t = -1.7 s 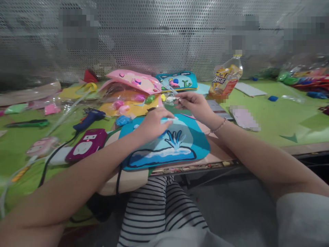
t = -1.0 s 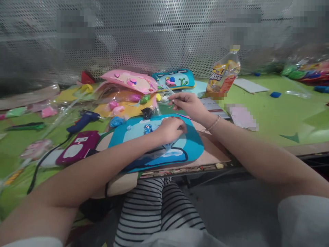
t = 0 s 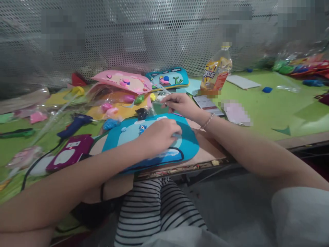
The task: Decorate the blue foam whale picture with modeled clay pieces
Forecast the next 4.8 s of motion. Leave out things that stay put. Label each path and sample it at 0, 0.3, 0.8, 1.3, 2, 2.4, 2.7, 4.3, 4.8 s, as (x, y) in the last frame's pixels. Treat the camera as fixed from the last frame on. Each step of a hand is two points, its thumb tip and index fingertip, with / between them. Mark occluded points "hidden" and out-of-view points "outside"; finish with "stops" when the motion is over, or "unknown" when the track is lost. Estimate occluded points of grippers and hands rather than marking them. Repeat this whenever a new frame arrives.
thin black clay strand: (164, 104) hidden hidden hidden hidden hidden hidden (152, 116) (143, 119)
left hand: (175, 138)/(179, 140) (179, 137)/(178, 139) (181, 137)/(177, 139) (179, 133)/(175, 137) (138, 104)/(150, 106) (115, 102)/(148, 100) (114, 101)/(148, 98) (118, 103)/(147, 97) (126, 107)/(152, 103)
right hand: (165, 104)/(161, 104) (165, 105)/(160, 106) (165, 105)/(159, 107) (164, 106)/(160, 106) (153, 117)/(141, 112) (140, 148)/(128, 126) (144, 152)/(125, 126) (149, 130)/(136, 111) (146, 133)/(140, 118)

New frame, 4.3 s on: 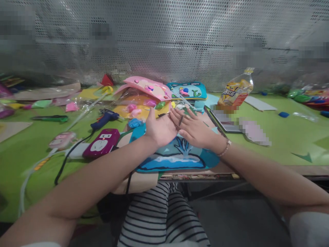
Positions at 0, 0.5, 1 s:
thin black clay strand: (180, 121) (171, 122) (173, 124)
left hand: (152, 106)/(177, 104) (158, 110)/(180, 110) (155, 109)/(180, 113)
right hand: (178, 133)/(168, 114) (175, 136)/(167, 121) (183, 122)/(180, 126)

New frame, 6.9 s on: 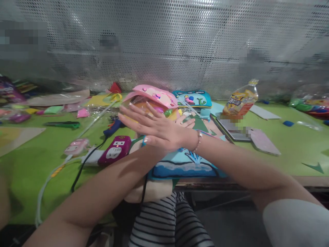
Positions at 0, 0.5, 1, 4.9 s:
right hand: (144, 146)/(124, 121) (148, 153)/(127, 128) (149, 105)/(134, 84) (149, 121)/(139, 106)

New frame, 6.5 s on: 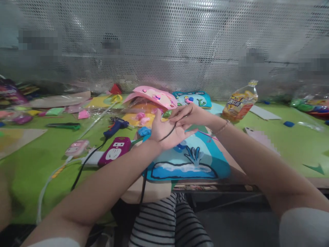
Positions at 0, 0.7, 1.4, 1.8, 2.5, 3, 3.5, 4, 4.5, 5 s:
thin black clay strand: (172, 129) (205, 134) (208, 147) stops
left hand: (162, 107)/(189, 106) (192, 121)/(199, 132) (200, 132)/(201, 137) (201, 142)/(200, 148) (204, 167)/(204, 162) (205, 167)/(202, 159) (205, 167)/(202, 158) (205, 167)/(200, 159) (206, 170)/(203, 156) (206, 164)/(203, 153)
right hand: (177, 126)/(171, 122) (209, 130)/(207, 128) (209, 145)/(207, 145) (209, 144)/(207, 144) (208, 142)/(207, 141) (212, 143)/(210, 142) (209, 144)/(209, 143) (209, 150)/(205, 147) (209, 149)/(207, 151) (207, 146)/(205, 148)

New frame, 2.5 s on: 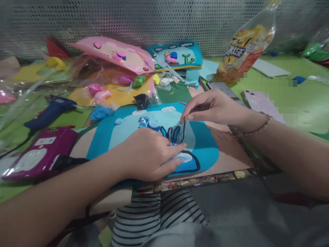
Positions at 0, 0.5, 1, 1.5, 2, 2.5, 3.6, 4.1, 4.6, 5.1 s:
thin black clay strand: (184, 132) (187, 130) (187, 130) (187, 131) (187, 132) (186, 130) (183, 137) (181, 139) (180, 140) (179, 142)
left hand: (180, 160)/(184, 148) (182, 160)/(181, 144) (182, 159)/(182, 143) (183, 158)/(179, 144) (184, 160)/(184, 138) (184, 154)/(183, 136) (170, 129)/(169, 127) (170, 130)/(167, 131) stops
right hand: (185, 123)/(184, 121) (193, 123)/(191, 122) (190, 124)/(189, 123) (190, 132)/(186, 128) (191, 130)/(188, 132) (188, 127)/(185, 129) (183, 130)/(176, 135) (181, 134)/(175, 139) (181, 135)/(175, 140) (179, 136)/(174, 143)

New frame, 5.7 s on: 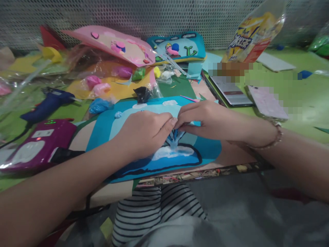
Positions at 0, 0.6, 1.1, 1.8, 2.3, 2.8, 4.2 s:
left hand: (173, 120)/(165, 130) (171, 119)/(164, 131) (172, 119)/(165, 131) (175, 132)/(169, 131) (176, 129)/(168, 132) (176, 128)/(172, 129) (175, 137)/(171, 140)
right hand: (181, 127)/(176, 134) (180, 128)/(177, 136) (181, 128)/(176, 136) (180, 125)/(177, 126) (186, 119)/(179, 121) (184, 113)/(179, 114) (190, 126)/(189, 134)

